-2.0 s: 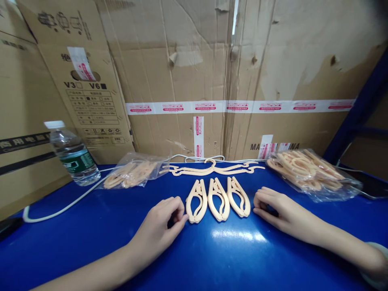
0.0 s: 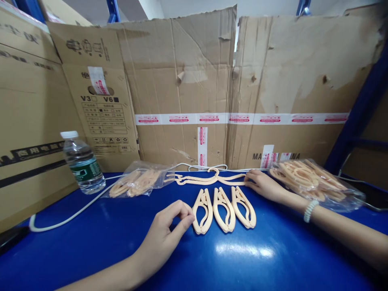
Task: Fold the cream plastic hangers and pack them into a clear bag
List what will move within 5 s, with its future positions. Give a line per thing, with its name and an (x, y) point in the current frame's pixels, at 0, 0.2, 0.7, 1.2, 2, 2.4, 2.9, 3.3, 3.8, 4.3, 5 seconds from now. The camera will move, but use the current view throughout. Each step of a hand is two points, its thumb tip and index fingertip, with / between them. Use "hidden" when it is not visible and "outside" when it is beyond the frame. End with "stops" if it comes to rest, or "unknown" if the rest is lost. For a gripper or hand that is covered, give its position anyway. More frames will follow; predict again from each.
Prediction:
cream plastic folding hanger: (216, 179) (218, 174) (242, 162) (240, 168) (219, 192) (218, 191) (223, 223) (225, 243) (227, 237) (232, 240) (239, 256)
left hand: (193, 214)/(185, 229) (193, 219)/(186, 227) (189, 214)/(187, 221) (189, 203)/(176, 184) (195, 210)/(198, 202) (195, 208)/(198, 202) (194, 210)/(194, 199) (203, 214)/(188, 198) (210, 234)/(214, 221) (219, 262)/(223, 218) outside/(228, 228)
right hand: (245, 182)/(245, 185) (250, 183)/(252, 185) (278, 185)/(274, 179) (278, 192)/(274, 188) (271, 206)/(252, 202) (277, 206)/(251, 196) (263, 202)/(254, 199) (257, 231)/(255, 223) (273, 272)/(243, 234) (275, 275)/(242, 231) (279, 284)/(244, 246)

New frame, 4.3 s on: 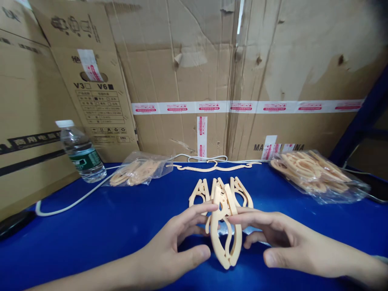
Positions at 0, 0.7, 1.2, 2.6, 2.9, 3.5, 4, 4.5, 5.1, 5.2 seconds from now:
cream plastic folding hanger: (199, 196) (199, 196) (199, 196) (197, 192) (194, 186) stops
cream plastic folding hanger: (241, 194) (241, 194) (241, 194) (238, 192) (231, 185) (228, 181) stops
cream plastic folding hanger: (226, 228) (231, 243) (263, 189) (256, 191) (249, 185) stops
cream plastic folding hanger: (216, 168) (216, 168) (216, 168) (216, 168) (216, 168) (216, 168) (215, 167) (219, 162) (232, 151) (229, 158)
left hand: (211, 248)/(218, 207) (212, 277)/(222, 217) (203, 254)/(215, 209) (223, 252)/(224, 207) (213, 232)/(216, 197) (202, 225)/(216, 201) (196, 216)/(208, 198) (192, 201)/(201, 190) (185, 179)/(180, 168) (184, 178)/(171, 163)
right hand: (267, 262)/(237, 220) (270, 270)/(237, 233) (265, 185)/(258, 187) (248, 243)/(232, 198) (236, 231)/(224, 189) (242, 223)/(223, 196) (241, 164)/(234, 165) (249, 162)/(252, 164) (273, 167)/(271, 167) (270, 174)/(265, 170)

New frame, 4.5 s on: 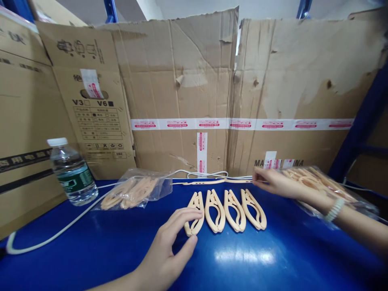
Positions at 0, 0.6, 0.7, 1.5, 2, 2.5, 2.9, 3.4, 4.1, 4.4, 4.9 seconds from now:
cream plastic folding hanger: (221, 180) (236, 170) (233, 178) (221, 204) (224, 210) (227, 254) (228, 258) (233, 244) (237, 248) (240, 252) (238, 254)
left hand: (196, 233)/(205, 219) (188, 207)/(181, 189) (187, 205)/(172, 184) (196, 223)/(193, 213) (196, 221)/(189, 202) (209, 237)/(197, 209) (211, 249)/(209, 246) outside/(226, 243) outside/(228, 250) outside/(235, 253) (220, 287)/(226, 235)
right hand: (253, 181)/(256, 183) (281, 190)/(278, 189) (278, 198)/(272, 193) (289, 219)/(266, 212) (267, 213)/(258, 206) (260, 255)/(256, 250) (263, 280)/(242, 257) (263, 274)/(243, 253) (265, 281)/(245, 255) outside/(248, 259) outside/(242, 256)

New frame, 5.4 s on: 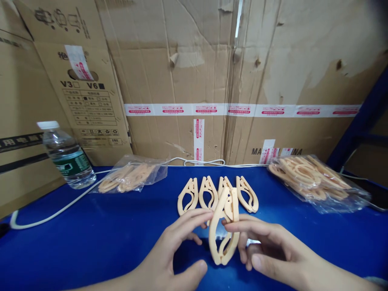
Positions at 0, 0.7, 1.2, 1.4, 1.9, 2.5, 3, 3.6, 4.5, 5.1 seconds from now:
cream plastic folding hanger: (188, 197) (188, 197) (189, 196) (187, 197) (181, 178) stops
cream plastic folding hanger: (208, 194) (208, 194) (210, 196) (208, 196) (197, 179) stops
cream plastic folding hanger: (226, 186) (226, 186) (226, 186) (229, 197) (213, 178) stops
cream plastic folding hanger: (247, 194) (247, 194) (250, 195) (247, 194) (228, 175) stops
cream plastic folding hanger: (224, 226) (272, 199) (270, 193) (269, 196) (244, 176) (249, 183) stops
clear plastic bag: (136, 172) (136, 172) (136, 172) (136, 172) (136, 172) (136, 173) (232, 245) (222, 260) (233, 240) (226, 236)
left hand: (199, 261)/(212, 219) (197, 263)/(215, 222) (211, 246)/(219, 213) (233, 251)/(227, 207) (209, 206)/(208, 183) (162, 177)/(167, 181) outside (198, 199)/(188, 185) (208, 257)/(222, 254) (208, 265)/(228, 266)
right hand: (253, 258)/(230, 229) (265, 195)/(270, 199) (256, 215)/(247, 187) (244, 227)/(233, 195) (220, 194)/(215, 177) (240, 206)/(232, 178) (245, 181)/(239, 184) (240, 200)/(236, 199) (258, 179)/(244, 171) (254, 178)/(233, 170)

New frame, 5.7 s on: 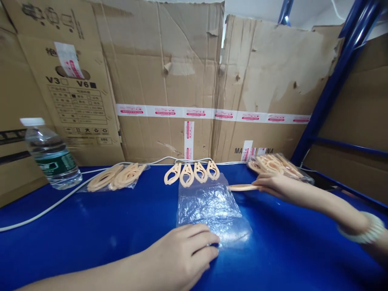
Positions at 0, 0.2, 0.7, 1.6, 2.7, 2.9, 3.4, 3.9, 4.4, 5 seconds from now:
cream plastic folding hanger: (200, 172) (200, 172) (200, 172) (200, 172) (200, 172) (200, 172) (200, 172) (200, 172) (203, 173) (225, 167)
cream plastic folding hanger: (213, 170) (213, 170) (213, 170) (213, 170) (228, 170) (232, 160) (217, 231) (195, 205) stops
cream plastic folding hanger: (244, 188) (253, 197) (225, 233) (215, 199) (220, 197) stops
clear plastic bag: (212, 213) (212, 213) (210, 214) (209, 220) (214, 222) (214, 222) (212, 218) (214, 224) stops
left hand: (213, 268)/(225, 258) outside/(227, 264) (224, 285)/(237, 256) outside/(233, 264) (187, 239)/(202, 244) (188, 244)/(204, 242) (187, 244)/(205, 221) (186, 243)/(206, 223) (188, 247)/(209, 228) (188, 247)/(208, 228)
right hand: (256, 187)/(254, 193) (275, 203)/(263, 195) (238, 263)/(227, 275) (219, 212)/(223, 216) (240, 168)/(236, 171) (246, 164)/(238, 161) (233, 260)/(223, 272) (208, 189)/(204, 194) (211, 171)/(200, 169) (240, 170)/(231, 164)

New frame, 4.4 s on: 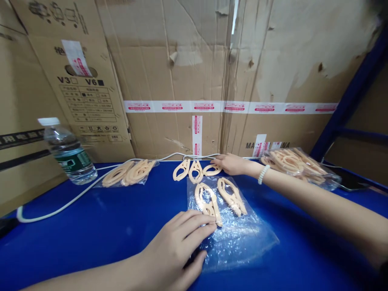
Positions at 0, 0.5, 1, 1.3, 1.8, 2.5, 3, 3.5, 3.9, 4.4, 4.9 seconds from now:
cream plastic folding hanger: (196, 171) (196, 171) (196, 171) (196, 171) (196, 171) (196, 172) (207, 168) (256, 270) (214, 215) (202, 199) (202, 200)
cream plastic folding hanger: (212, 169) (238, 163) (234, 194) (231, 212) (228, 192) (229, 197) stops
clear plastic bag: (228, 224) (227, 224) (229, 225) (221, 227) (222, 225) (227, 224) (226, 226) (226, 225) (222, 221) (218, 218) (228, 229)
right hand: (221, 167)/(210, 165) (256, 167)/(245, 161) unknown

